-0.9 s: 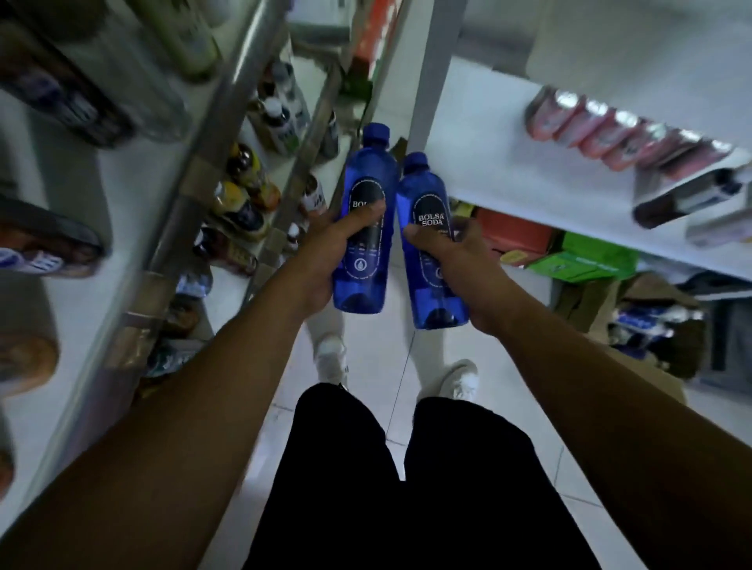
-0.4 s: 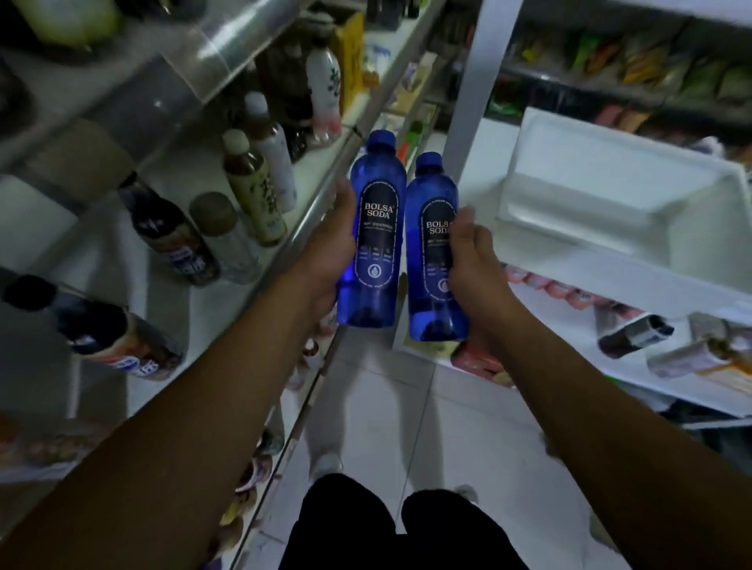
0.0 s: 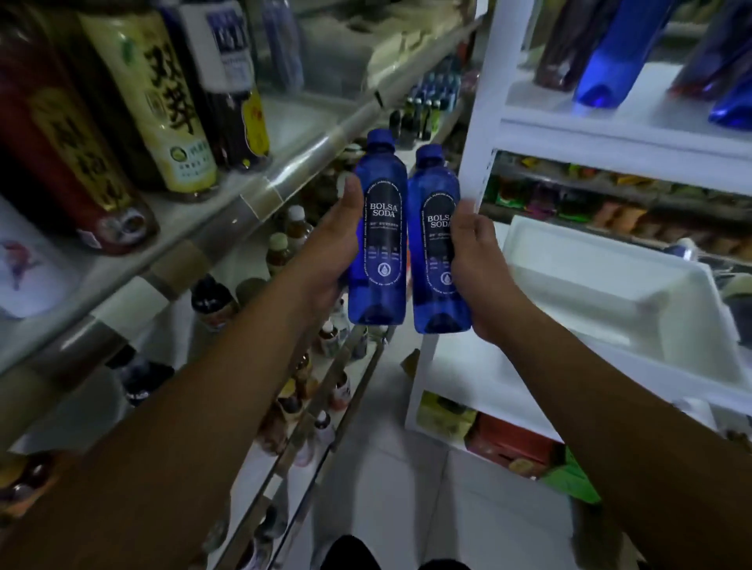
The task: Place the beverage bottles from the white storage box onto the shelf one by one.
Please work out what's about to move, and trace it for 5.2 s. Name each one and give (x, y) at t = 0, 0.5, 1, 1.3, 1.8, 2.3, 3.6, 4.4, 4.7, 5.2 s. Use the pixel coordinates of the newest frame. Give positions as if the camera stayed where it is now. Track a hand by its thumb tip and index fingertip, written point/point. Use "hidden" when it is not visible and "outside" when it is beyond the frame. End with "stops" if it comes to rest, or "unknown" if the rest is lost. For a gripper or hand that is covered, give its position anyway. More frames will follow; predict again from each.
blue Bolsa Soda bottle: (378, 230) (387, 101) outside outside outside outside outside stops
blue Bolsa Soda bottle: (437, 242) (454, 123) (394, 28) (362, 38) (331, 10) (308, 3) (270, 42) (272, 42) (262, 53) (271, 43)
left hand: (357, 175)/(389, 192) (393, 15)/(371, 53) outside outside outside outside outside outside outside outside
right hand: (460, 198)/(444, 216) (496, 33)/(462, 82) outside outside outside outside (264, 46)/(259, 24) (256, 72)/(264, 27) (250, 84)/(256, 47) (251, 66)/(260, 21)

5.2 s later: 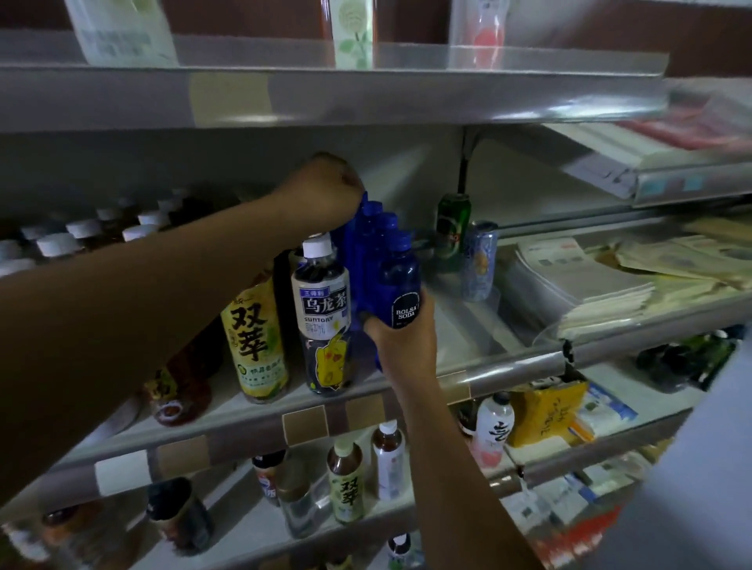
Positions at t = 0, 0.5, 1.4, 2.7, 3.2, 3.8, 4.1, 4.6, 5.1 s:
left hand: (347, 189)/(356, 204) (397, 223)/(400, 229) (258, 194)/(281, 202) (236, 248)/(231, 213) (13, 280)/(68, 244) outside (20, 284)/(31, 243) (27, 279)/(36, 264) outside
right hand: (360, 318)/(397, 282) (368, 316)/(398, 277) (306, 358)/(356, 317) (234, 404)/(268, 354) (129, 391)/(189, 336) (67, 443)/(101, 386) (51, 433)/(105, 377) (68, 421)/(109, 363) (35, 453)/(60, 400)

